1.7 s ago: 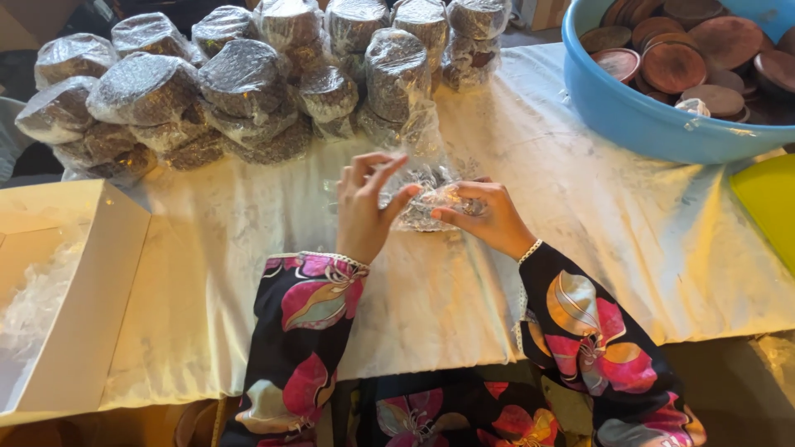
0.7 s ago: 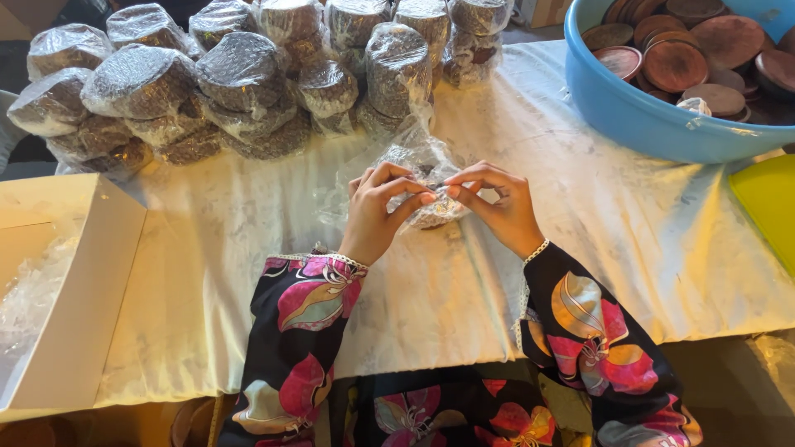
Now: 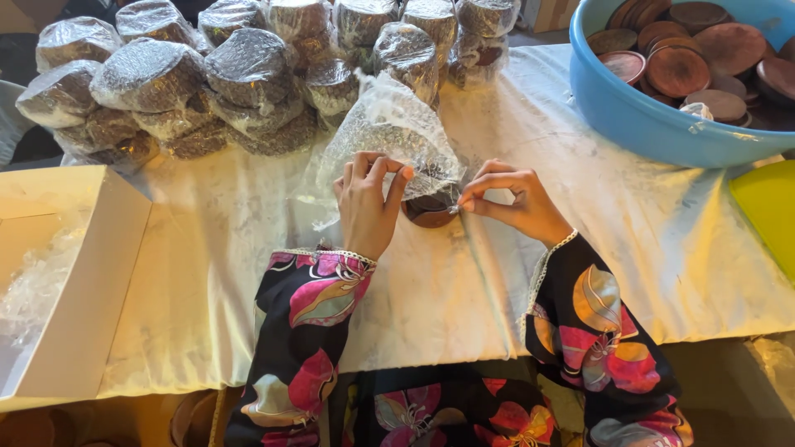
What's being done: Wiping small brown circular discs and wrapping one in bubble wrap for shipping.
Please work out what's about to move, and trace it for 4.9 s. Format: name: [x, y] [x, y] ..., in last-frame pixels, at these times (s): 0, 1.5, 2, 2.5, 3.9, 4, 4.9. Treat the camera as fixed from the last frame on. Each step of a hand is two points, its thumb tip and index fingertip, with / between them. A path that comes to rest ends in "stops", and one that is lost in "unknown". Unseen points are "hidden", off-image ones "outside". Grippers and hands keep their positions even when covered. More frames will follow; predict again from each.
clear bubble wrap sheet: [388, 143] [365, 186] [390, 192] [391, 195] [398, 200] [397, 200] [399, 191]
left hand: [409, 173]/[401, 172] [439, 219]/[435, 210] [450, 225]/[462, 191] [441, 203]/[442, 169] [387, 168]/[394, 150] [392, 167]/[397, 149] [400, 176]/[377, 202]
right hand: [467, 208]/[462, 198] [507, 147]/[515, 151] [472, 171]/[463, 185] [448, 196]/[455, 201] [441, 217]/[444, 206] [442, 215]/[445, 205] [443, 211]/[447, 203]

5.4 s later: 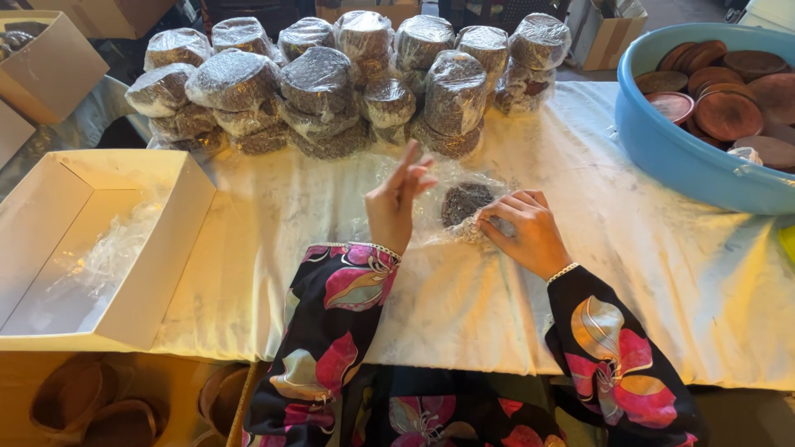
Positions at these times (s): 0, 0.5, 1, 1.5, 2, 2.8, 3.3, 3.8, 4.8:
clear bubble wrap sheet: [441, 201] [444, 201] [445, 195] [506, 190] [456, 178] [441, 184] [441, 186] [457, 180] [453, 193]
left hand: [422, 177]/[419, 144] [260, 114]/[246, 100] [197, 170]/[191, 148] [466, 201]/[462, 191] [447, 201]/[452, 190] [450, 209]/[459, 192] [452, 209]/[460, 196] [456, 200]/[459, 182] [470, 228]/[477, 219]
right hand: [479, 222]/[484, 217] [487, 221]/[491, 216] [508, 209]/[510, 202] [567, 169]/[568, 170] [530, 200]/[493, 206] [481, 224]/[486, 212] [486, 210]/[487, 206] [512, 187]/[515, 184] [516, 181]/[518, 184]

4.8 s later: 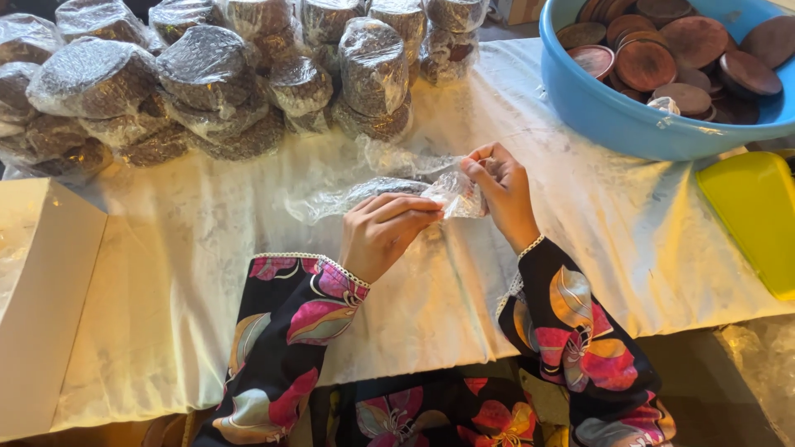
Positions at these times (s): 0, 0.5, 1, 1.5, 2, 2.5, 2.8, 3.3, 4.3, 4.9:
clear bubble wrap sheet: [404, 184] [405, 180] [396, 181] [422, 185] [391, 180] [384, 181] [381, 182] [378, 172] [355, 171] [359, 168]
left hand: [429, 222]/[435, 212] [442, 242]/[451, 236] [454, 264]/[469, 252] [472, 280]/[473, 273] [422, 197]/[422, 181] [419, 202]/[422, 199] [406, 194]/[411, 200] [401, 188]/[405, 194] [410, 199]/[407, 185] [405, 186]/[396, 191]
right hand: [467, 161]/[468, 164] [468, 158]/[469, 163] [476, 154]/[476, 160] [484, 149]/[484, 150] [445, 183]/[448, 179] [436, 194]/[436, 176] [432, 200]/[435, 192] [429, 225]/[422, 219] [428, 213]/[444, 196] [428, 222]/[421, 220]

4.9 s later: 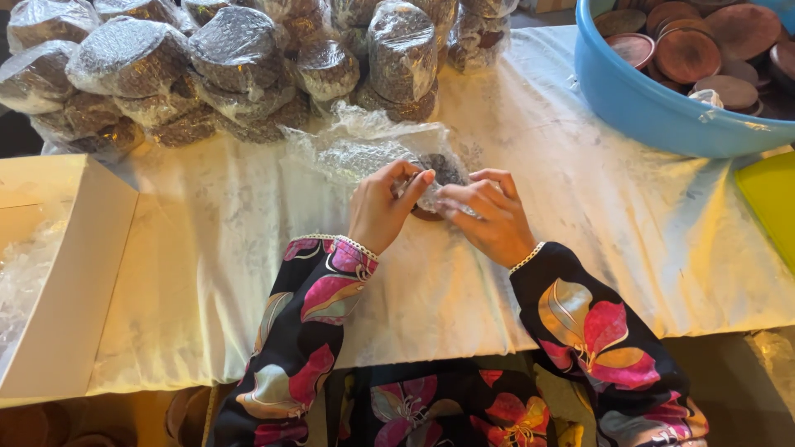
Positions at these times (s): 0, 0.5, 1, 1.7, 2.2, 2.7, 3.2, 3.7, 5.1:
clear bubble wrap sheet: [385, 155] [374, 146] [372, 177] [426, 169] [412, 163] [417, 174] [425, 177] [402, 174] [468, 140]
crumpled clear tape scrap: hidden hidden hidden [421, 167] [435, 185] [450, 181] [377, 134] outside hidden
left hand: [431, 175]/[421, 179] [413, 165]/[402, 172] [456, 223]/[457, 214] [426, 178]/[419, 135] [435, 186]/[417, 142] [453, 198]/[454, 159] [368, 140]/[367, 134] outside [397, 143]/[398, 129]
right hand: [452, 212]/[446, 210] [442, 236]/[439, 236] [475, 208]/[487, 199] [458, 191]/[453, 187] [449, 191]/[454, 176] [466, 186]/[463, 175] [432, 226]/[438, 178] [440, 214]/[438, 193] [556, 140]/[557, 114]

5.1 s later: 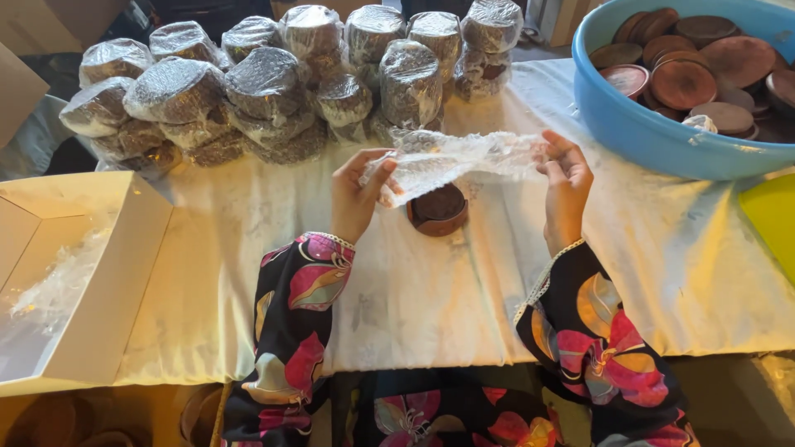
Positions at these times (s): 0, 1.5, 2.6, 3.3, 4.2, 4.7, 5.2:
clear bubble wrap sheet: [460, 159] [440, 177] [453, 189] [461, 195] stops
left hand: [392, 162]/[394, 150] [439, 200]/[438, 186] [435, 199]/[431, 180] [432, 201]/[433, 192] [422, 184]/[417, 170] [425, 193]/[426, 187] [429, 190]/[427, 185]
right hand: [545, 159]/[544, 135] [490, 194]/[496, 147] [503, 167]/[502, 167] [486, 180]/[489, 173] [463, 202]/[475, 182] [452, 213]/[463, 198] [483, 178]/[472, 195]

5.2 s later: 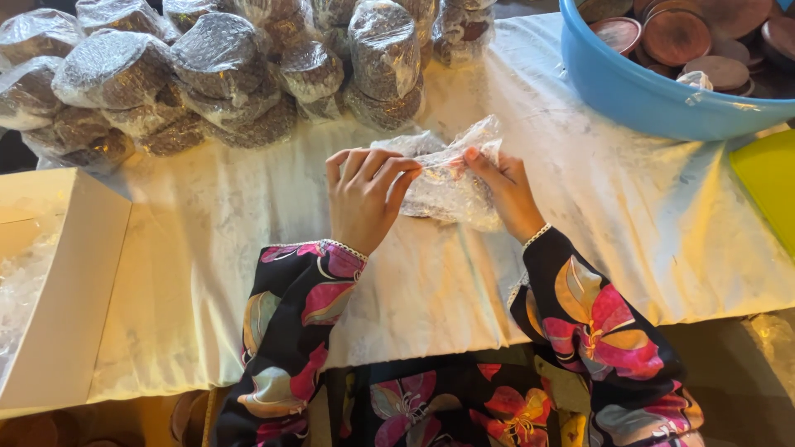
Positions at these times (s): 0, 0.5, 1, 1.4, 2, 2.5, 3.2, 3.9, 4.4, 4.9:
clear bubble wrap sheet: [447, 178] [447, 183] [439, 168] [441, 172] [463, 184] [457, 184] [448, 176] [444, 172] [445, 194] [446, 186]
small clear tape strip: hidden hidden hidden hidden hidden hidden [375, 110] [375, 111] [409, 129] [525, 266]
left hand: [414, 170]/[411, 165] [416, 182]/[421, 175] [443, 202]/[454, 181] [429, 204]/[443, 190] [446, 215]/[448, 202] [449, 220]/[460, 212] [418, 177]/[375, 120] [404, 169]/[362, 118] [422, 191]/[397, 136] [470, 255]/[512, 251]
right hand: [471, 154]/[458, 172] [473, 149]/[463, 166] [461, 164]/[461, 169] [463, 162]/[462, 177] [467, 157]/[462, 174] [461, 175]/[461, 176] [472, 172]/[465, 158] [459, 165]/[491, 116] [447, 182]/[446, 183] [468, 155]/[467, 160]

